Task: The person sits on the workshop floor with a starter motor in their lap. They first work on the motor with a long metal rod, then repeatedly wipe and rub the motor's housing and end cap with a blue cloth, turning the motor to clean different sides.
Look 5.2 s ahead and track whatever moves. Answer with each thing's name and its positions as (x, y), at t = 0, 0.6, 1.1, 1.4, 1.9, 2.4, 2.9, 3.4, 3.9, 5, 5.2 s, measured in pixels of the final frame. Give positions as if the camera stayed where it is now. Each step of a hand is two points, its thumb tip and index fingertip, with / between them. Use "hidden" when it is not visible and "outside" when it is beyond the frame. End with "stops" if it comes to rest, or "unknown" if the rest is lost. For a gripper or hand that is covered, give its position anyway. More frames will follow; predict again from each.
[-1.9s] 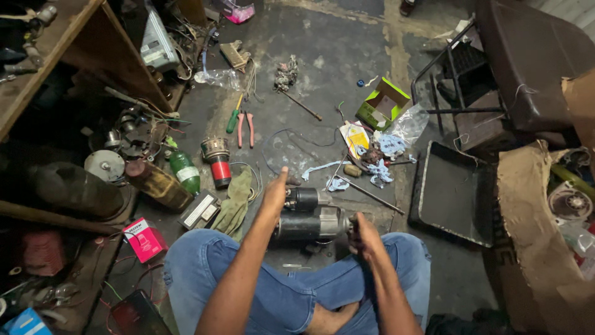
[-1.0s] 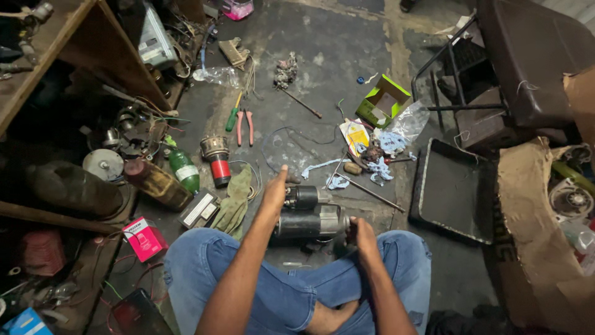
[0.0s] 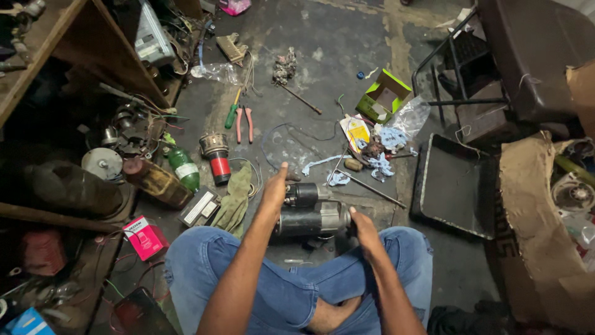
black and silver starter motor: (309, 215) (311, 216) (311, 216) (311, 217) (308, 219) (305, 225) (309, 229) (310, 219) (315, 218) stops
crumpled light blue cloth: (392, 138) (392, 138) (392, 138) (392, 138) (392, 138) (392, 138) (393, 134) (391, 206) (353, 227) (355, 228) (361, 221)
left hand: (284, 163)/(298, 179) (286, 164)/(300, 179) (285, 161)/(302, 178) (284, 161)/(302, 177) (281, 163)/(299, 181) (276, 171)/(293, 186) (279, 177)/(294, 192) (281, 163)/(298, 179) (287, 159)/(301, 174) (289, 158)/(308, 176) (289, 158)/(308, 175)
right hand: (350, 203)/(342, 217) (353, 201)/(341, 212) (350, 198)/(345, 219) (349, 197)/(348, 215) (364, 184)/(372, 187) (373, 161)/(397, 147) (402, 129)/(407, 119) (426, 204)/(413, 196) (358, 204)/(350, 204) (359, 216)/(353, 211) (368, 205)/(364, 199)

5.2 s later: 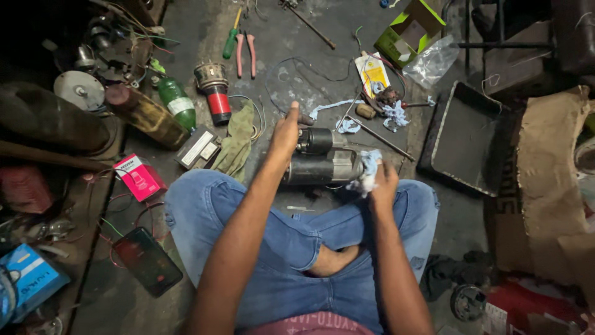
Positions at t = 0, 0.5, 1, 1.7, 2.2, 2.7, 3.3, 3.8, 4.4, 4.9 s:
crumpled light blue cloth: (367, 170) (361, 174) (365, 170) (389, 164) (369, 168) (360, 172) stops
right hand: (374, 155)/(371, 148) (368, 159)/(362, 159) (360, 142)/(357, 162) (409, 139)/(404, 140) (375, 140)/(373, 143) (365, 150)/(362, 159) (364, 158)/(361, 150) (359, 141)/(361, 160) (365, 147)/(363, 145) (361, 142)/(356, 163)

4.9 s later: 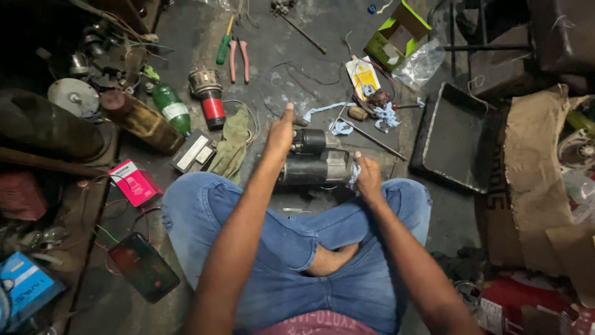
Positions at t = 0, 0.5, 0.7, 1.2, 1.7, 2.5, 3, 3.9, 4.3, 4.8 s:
crumpled light blue cloth: (354, 174) (355, 173) (353, 175) (362, 180) (354, 164) (361, 184) (353, 169) (355, 191) (352, 190) (349, 165)
left hand: (291, 98)/(308, 120) (290, 99)/(309, 121) (290, 99)/(309, 120) (291, 99)/(308, 120) (288, 100)/(305, 120) (285, 101)/(305, 121) (295, 102)/(307, 121) (319, 113)/(307, 121) (316, 116)/(305, 120) (314, 116)/(305, 119)
right hand: (354, 143)/(350, 164) (348, 142)/(346, 154) (359, 147)/(347, 159) (341, 168)/(342, 165) (360, 153)/(353, 162) (340, 150)/(351, 170) (357, 155)/(355, 166) (349, 153)/(347, 162) (351, 151)/(352, 165) (358, 155)/(352, 170)

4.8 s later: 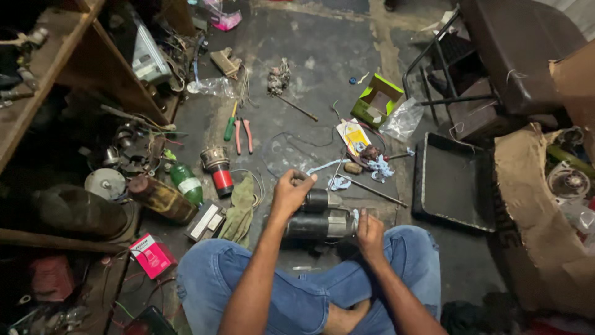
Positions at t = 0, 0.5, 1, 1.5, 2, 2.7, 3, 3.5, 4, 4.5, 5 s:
crumpled light blue cloth: (355, 219) (354, 240) (364, 244) (356, 238) (374, 240) (360, 227) (359, 224) (373, 240) (359, 229) (367, 245) (357, 233)
right hand: (362, 208)/(359, 223) (357, 205)/(351, 222) (354, 206)/(350, 219) (361, 208)/(359, 218) (350, 211)/(350, 217) (365, 211)/(360, 206) (361, 213)/(360, 221) (351, 221)/(350, 225) (365, 217)/(366, 225) (355, 213)/(354, 223) (362, 219)/(362, 223)

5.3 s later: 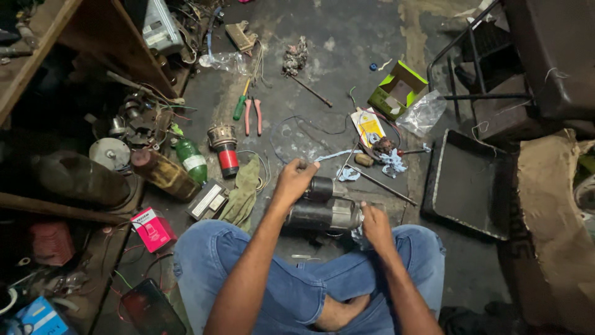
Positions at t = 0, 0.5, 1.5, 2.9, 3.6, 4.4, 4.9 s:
crumpled light blue cloth: (358, 233) (369, 230) (364, 226) (359, 230) (365, 235) (366, 222) (378, 224)
right hand: (363, 203)/(365, 217) (380, 200)/(373, 212) (367, 204)/(363, 206) (369, 203)/(365, 211) (366, 200)/(360, 208) (376, 211)/(369, 209) (393, 206)/(383, 204)

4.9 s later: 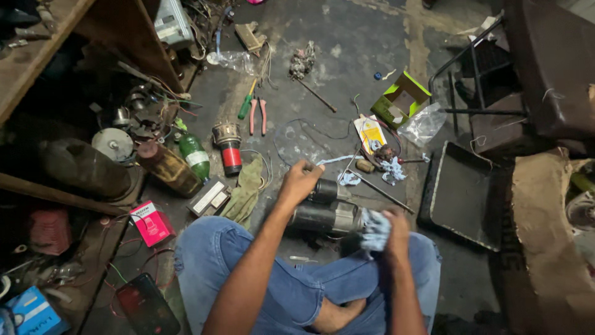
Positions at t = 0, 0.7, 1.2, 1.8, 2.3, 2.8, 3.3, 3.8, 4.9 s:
crumpled light blue cloth: (374, 230) (368, 226) (370, 221) (359, 226) (361, 231) (357, 234) (355, 234) (356, 238) (362, 227)
right hand: (390, 213)/(380, 211) (371, 223)/(372, 214) (383, 209)/(380, 209) (365, 208)/(365, 220) (373, 216)/(369, 213) (368, 219)/(364, 212) (366, 212)/(365, 224) (362, 211)/(357, 222) (371, 217)/(364, 214)

